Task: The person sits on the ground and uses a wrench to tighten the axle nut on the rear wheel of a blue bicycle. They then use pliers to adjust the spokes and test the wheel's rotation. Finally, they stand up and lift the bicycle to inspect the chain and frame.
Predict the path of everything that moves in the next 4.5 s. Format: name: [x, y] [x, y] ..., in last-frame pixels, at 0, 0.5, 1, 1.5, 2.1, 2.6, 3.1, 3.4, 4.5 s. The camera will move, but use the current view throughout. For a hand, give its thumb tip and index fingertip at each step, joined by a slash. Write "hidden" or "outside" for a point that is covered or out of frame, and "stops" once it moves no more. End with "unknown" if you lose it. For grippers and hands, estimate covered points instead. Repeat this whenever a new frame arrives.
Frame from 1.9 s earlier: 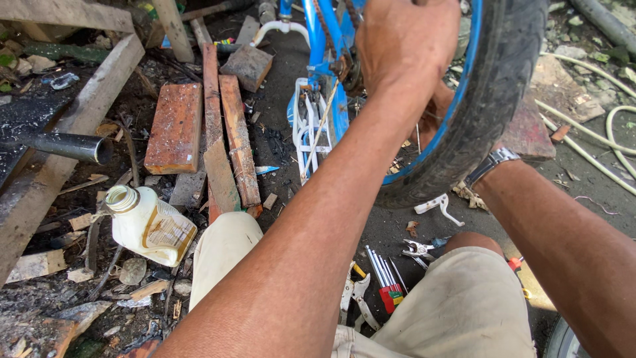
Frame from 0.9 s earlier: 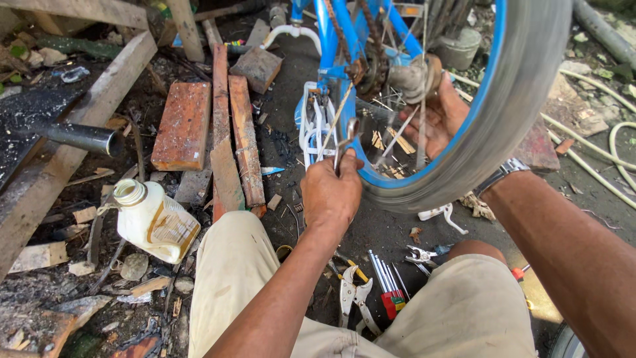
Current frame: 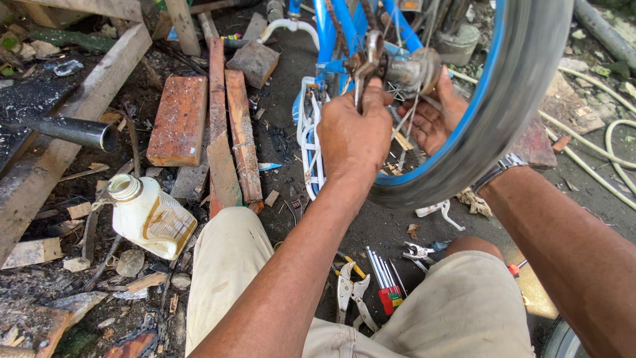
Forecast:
bicycle rear wheel with blue rim: [447, 80] [446, 80] [447, 80] [453, 82] [457, 84] [465, 87] [458, 81] [451, 80] [448, 79]
offset ring wrench: [362, 80] [362, 76] [369, 52] [385, 32] [397, 19] [409, 49] [422, 78] [351, 155] [375, 101]
left hand: [376, 84]/[386, 100] [377, 83]/[388, 101] [386, 52]/[397, 71] [406, 31]/[415, 51] [420, 3]/[417, 37] outside/[430, 7] [440, 79]/[450, 92] [362, 155]/[365, 171] [389, 108]/[400, 123]

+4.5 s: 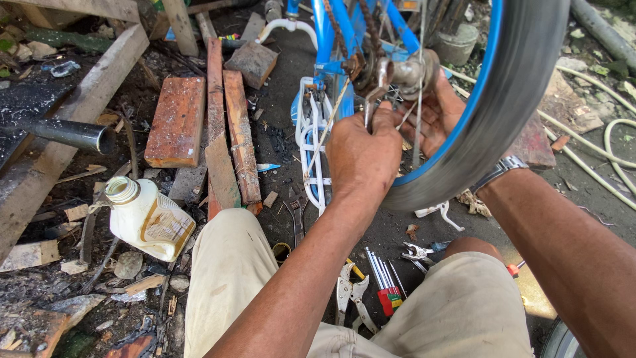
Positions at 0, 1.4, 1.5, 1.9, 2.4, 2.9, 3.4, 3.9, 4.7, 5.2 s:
bicycle rear wheel with blue rim: [445, 80] [421, 173] stops
offset ring wrench: [372, 101] [334, 157] [330, 165] [324, 188] [354, 234] [374, 254] [378, 269] [388, 253] [405, 253] [402, 247]
left hand: [386, 108]/[397, 123] [349, 161]/[364, 174] [344, 171]/[358, 182] [343, 194]/[348, 201] [369, 237]/[375, 240] [384, 240]/[388, 245] [378, 242]/[382, 250] [383, 242]/[388, 248] [362, 253]/[362, 255] [351, 251]/[354, 254]
right hand: [442, 73]/[411, 92] [424, 175]/[410, 179] [406, 180]/[401, 181] [395, 198]/[387, 204] [386, 229]/[379, 237] [389, 241]/[379, 247] [390, 251]/[384, 253] [387, 257]/[391, 245] [415, 262]/[414, 252] [406, 265]/[401, 256]

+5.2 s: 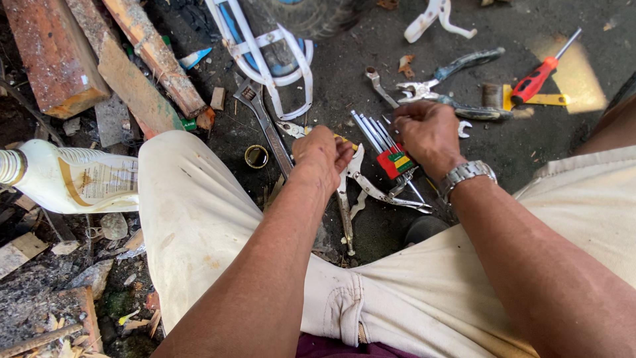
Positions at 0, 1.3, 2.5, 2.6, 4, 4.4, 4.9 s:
yellow-handled pliers: [308, 135] [308, 135] [351, 136] [350, 136] [347, 118] [347, 166] [347, 166]
silver locking pliers: [357, 189] [356, 216] [350, 222] [348, 222] [373, 132] [371, 148] [371, 148]
dark blue-handled pliers: [439, 87] [439, 87] [439, 87] [439, 87] [426, 88] [429, 85] [433, 101]
small open-ended wrench: [459, 127] [459, 127] [459, 127] [459, 127] [459, 127] [410, 108] [405, 121]
left hand: [330, 137]/[337, 138] [328, 165]/[322, 176] [350, 147]/[347, 154] [351, 149]/[345, 153] [354, 147]/[345, 144] [361, 138]/[357, 137] [369, 143]/[351, 133]
right hand: [402, 126]/[394, 117] [346, 194]/[350, 188] [363, 226]/[364, 211] [363, 229]/[365, 220] [422, 119]/[429, 85] [430, 127]/[433, 103] [417, 128]/[422, 125]

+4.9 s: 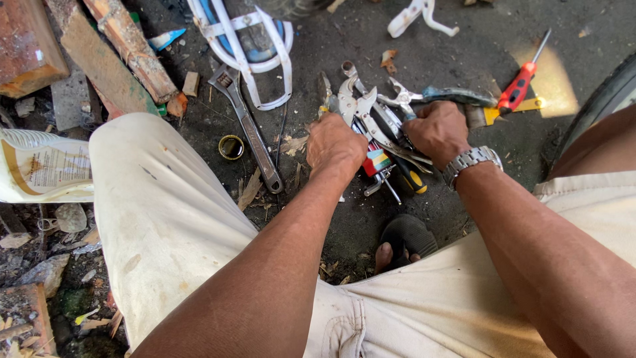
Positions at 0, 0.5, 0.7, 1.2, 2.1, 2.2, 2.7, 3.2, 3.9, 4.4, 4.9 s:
dark blue-handled pliers: [421, 100] [419, 99] [413, 104] [424, 115] stops
small open-ended wrench: [396, 121] [390, 137] [390, 137] [390, 137] [390, 137] [390, 137] [390, 137] hidden hidden hidden hidden
left hand: [358, 143]/[339, 131] [357, 144]/[347, 140] [355, 150]/[346, 145] [350, 109]/[334, 112] [219, 6]/[237, 25] outside outside outside outside outside/[237, 1] unknown
right hand: [406, 128]/[411, 126] [382, 127]/[426, 114] [383, 113]/[429, 98] [342, 80]/[345, 79] outside/[288, 8] outside/[283, 4] [305, 3]/[293, 11] [304, 62]/[304, 55] [309, 60]/[305, 78] [301, 59]/[300, 79] [304, 85]/[311, 89]

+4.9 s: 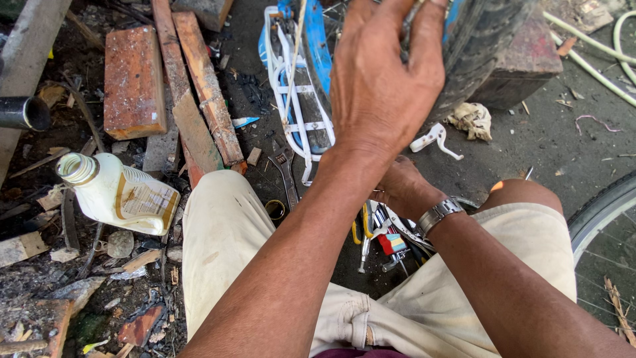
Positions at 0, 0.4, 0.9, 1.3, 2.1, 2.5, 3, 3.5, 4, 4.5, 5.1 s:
bicycle rear wheel with blue rim: [437, 45] [423, 44] [424, 45] [414, 44] [411, 62] stops
left hand: [432, 1]/outside [399, 67]/[398, 72] [335, 52]/[332, 59] [324, 68]/[330, 71] [304, 96]/[315, 98] [320, 118]/[327, 120] [346, 151]/[348, 151] [348, 160]/[354, 162] [351, 166]/[354, 171] [364, 174]/[361, 177] [364, 177]/[358, 186]
right hand: [358, 160]/[359, 164] [366, 146]/[361, 154] [368, 140]/[367, 152] [366, 149]/[359, 159] [366, 152]/[358, 164] [367, 159]/[359, 171] [388, 172]/[380, 182] [382, 176]/[376, 184] [393, 187]/[384, 189] [393, 184]/[389, 187] [396, 184]/[396, 185]

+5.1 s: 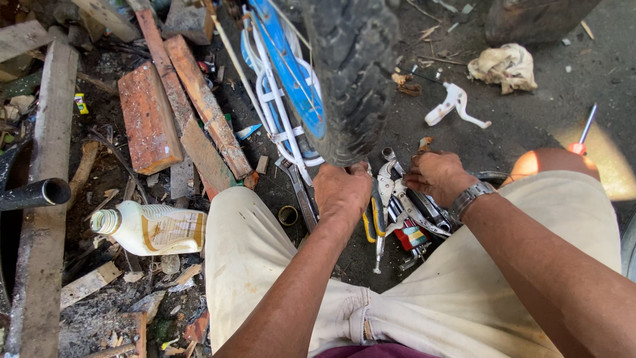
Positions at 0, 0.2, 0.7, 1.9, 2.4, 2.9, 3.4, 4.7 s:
bicycle rear wheel with blue rim: [333, 65] [333, 65] [333, 65] [333, 65] [333, 65] [333, 65] [333, 65] outside
left hand: [362, 168]/[360, 176] [365, 168]/[354, 175] [360, 165]/[354, 171] [394, 142]/[397, 149] [400, 99]/[407, 106] [406, 110]/[411, 115] [403, 130]/[409, 134] [301, 133]/[305, 136]
right hand: [414, 160]/[418, 159] [419, 160]/[429, 155] [412, 154]/[407, 160] [423, 97]/[409, 108] [431, 85]/[418, 97] [436, 96]/[423, 106] [434, 104]/[421, 111] [299, 18]/[294, 29]

